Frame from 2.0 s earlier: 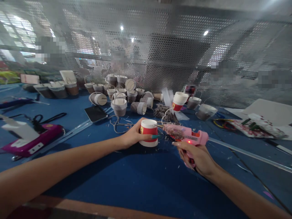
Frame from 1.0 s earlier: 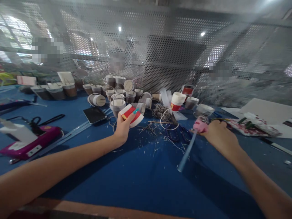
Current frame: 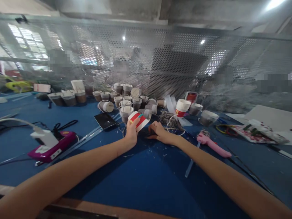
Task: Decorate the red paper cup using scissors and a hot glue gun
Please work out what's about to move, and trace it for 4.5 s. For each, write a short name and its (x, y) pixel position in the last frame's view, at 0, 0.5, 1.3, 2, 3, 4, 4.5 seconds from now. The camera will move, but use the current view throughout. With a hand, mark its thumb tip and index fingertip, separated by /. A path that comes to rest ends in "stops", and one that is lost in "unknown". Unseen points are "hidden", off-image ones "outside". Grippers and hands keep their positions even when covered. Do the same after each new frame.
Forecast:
red and white paper cup: (139, 121) (143, 123) (155, 131) (145, 123) (148, 127) (157, 135) (159, 142)
length of twine: (173, 125) (168, 127) (176, 126) (168, 126) (175, 126) stops
left hand: (140, 118)/(138, 116) (144, 120)/(142, 116) (156, 130)/(153, 124) (147, 122)/(141, 117) (149, 121)/(149, 121) (157, 133)/(156, 125) (162, 143)/(159, 131)
right hand: (147, 138)/(149, 133) (165, 118)/(166, 122) (178, 122)/(178, 116) (165, 136)/(161, 127) (178, 119)/(175, 118) (186, 112)/(176, 116) (189, 112)/(191, 114)

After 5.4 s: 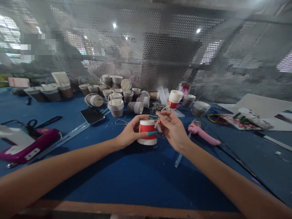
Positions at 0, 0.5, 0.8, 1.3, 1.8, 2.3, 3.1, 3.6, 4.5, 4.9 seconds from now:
length of twine: (162, 114) (161, 116) (158, 119) stops
left hand: (150, 134)/(149, 118) (151, 135)/(151, 122) (145, 130)/(150, 118) (136, 124)/(148, 117) (144, 129)/(150, 119) (143, 128)/(150, 119) stops
right hand: (159, 116)/(163, 114) (156, 121)/(157, 113) (155, 124)/(154, 115) (155, 123)/(156, 114) (155, 124)/(154, 116) (154, 124)/(154, 116) (154, 124)/(153, 117) (153, 124)/(153, 119) (154, 122)/(154, 120) (155, 126)/(155, 120)

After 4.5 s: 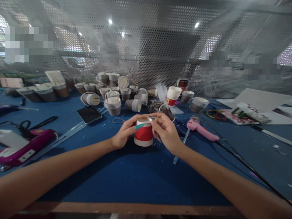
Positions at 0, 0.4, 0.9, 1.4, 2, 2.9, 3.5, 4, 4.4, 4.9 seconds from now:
red and white paper cup: (144, 133) (143, 133) (143, 133) (144, 128) (136, 116) (130, 112) (146, 124) stops
pink hot glue gun: (199, 129) (199, 129) (199, 129) (199, 129) (199, 127) (206, 107) (182, 121) (179, 125) stops
length of twine: (156, 117) (156, 117) (157, 116) (161, 113) (164, 113) (164, 114) (159, 115) (157, 118) stops
left hand: (138, 126)/(147, 117) (139, 125)/(147, 116) (136, 122)/(146, 117) (150, 136)/(142, 113) (144, 124)/(132, 105) (133, 113)/(128, 106) (147, 128)/(146, 117) (150, 131)/(148, 117) stops
right hand: (151, 120)/(152, 118) (152, 123)/(153, 117) (152, 124)/(154, 118) (163, 118)/(166, 113) (198, 134)/(202, 129) (199, 102)/(195, 111) (169, 123)/(172, 133) (166, 129)/(168, 133) (164, 130)/(168, 137) (165, 130)/(171, 139)

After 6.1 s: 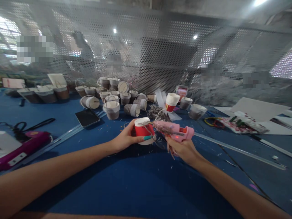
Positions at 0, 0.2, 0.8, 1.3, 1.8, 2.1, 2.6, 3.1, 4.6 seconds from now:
pink hot glue gun: (176, 131) (176, 131) (176, 130) (177, 130) (176, 130) (177, 130) (177, 130) (177, 129) (188, 123)
length of twine: (154, 128) (154, 128) (154, 128) (154, 128) (154, 128) (154, 129) (154, 129) (155, 129) (160, 122)
left hand: (146, 138)/(145, 122) (145, 138)/(145, 122) (145, 138)/(145, 122) (145, 138)/(145, 122) (146, 138)/(144, 122) (145, 138)/(144, 122) (145, 138)/(144, 122) (145, 139)/(144, 121) (144, 134)/(141, 114)
right hand: (164, 137)/(171, 148) (164, 137)/(171, 148) (165, 138)/(172, 148) (166, 137)/(173, 148) (167, 137)/(174, 147) (167, 137)/(173, 149) (168, 137)/(175, 145) (169, 137)/(174, 145) (192, 126)/(195, 123)

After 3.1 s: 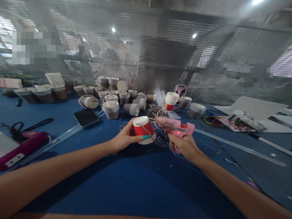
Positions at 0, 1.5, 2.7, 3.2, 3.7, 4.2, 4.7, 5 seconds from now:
pink hot glue gun: (176, 128) (187, 122) (187, 134) stops
length of twine: (154, 128) (159, 121) (159, 125) stops
left hand: (144, 138)/(143, 121) (143, 133)/(141, 114) (148, 140)/(146, 115) (148, 141)/(146, 117) (148, 140)/(147, 125) stops
right hand: (168, 136)/(174, 144) (191, 125)/(194, 122) (156, 139)/(158, 135) (164, 133)/(166, 144) (164, 129)/(170, 143) (165, 127)/(164, 137) (166, 129)/(164, 135) (167, 129)/(166, 136)

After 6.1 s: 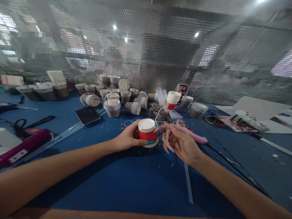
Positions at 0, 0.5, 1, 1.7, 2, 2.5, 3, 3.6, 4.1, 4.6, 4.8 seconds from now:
red and white paper cup: (148, 133) (148, 134) (148, 134) (149, 135) (149, 138) (150, 142) (150, 144) (145, 129) stops
left hand: (148, 143)/(149, 124) (148, 146)/(150, 123) (147, 147)/(150, 126) (147, 148)/(151, 125) (147, 152)/(153, 129) (146, 157)/(154, 133) (147, 158)/(155, 134) (149, 140)/(146, 121) (149, 141)/(146, 123) stops
right hand: (170, 127)/(171, 136) (168, 127)/(169, 135) (168, 126)/(167, 132) (167, 125)/(166, 131) (166, 125)/(169, 131) (162, 128)/(166, 134) (161, 127)/(163, 132) (172, 130)/(167, 132) (168, 135)/(165, 131) (161, 141)/(165, 142) (161, 143)/(165, 144)

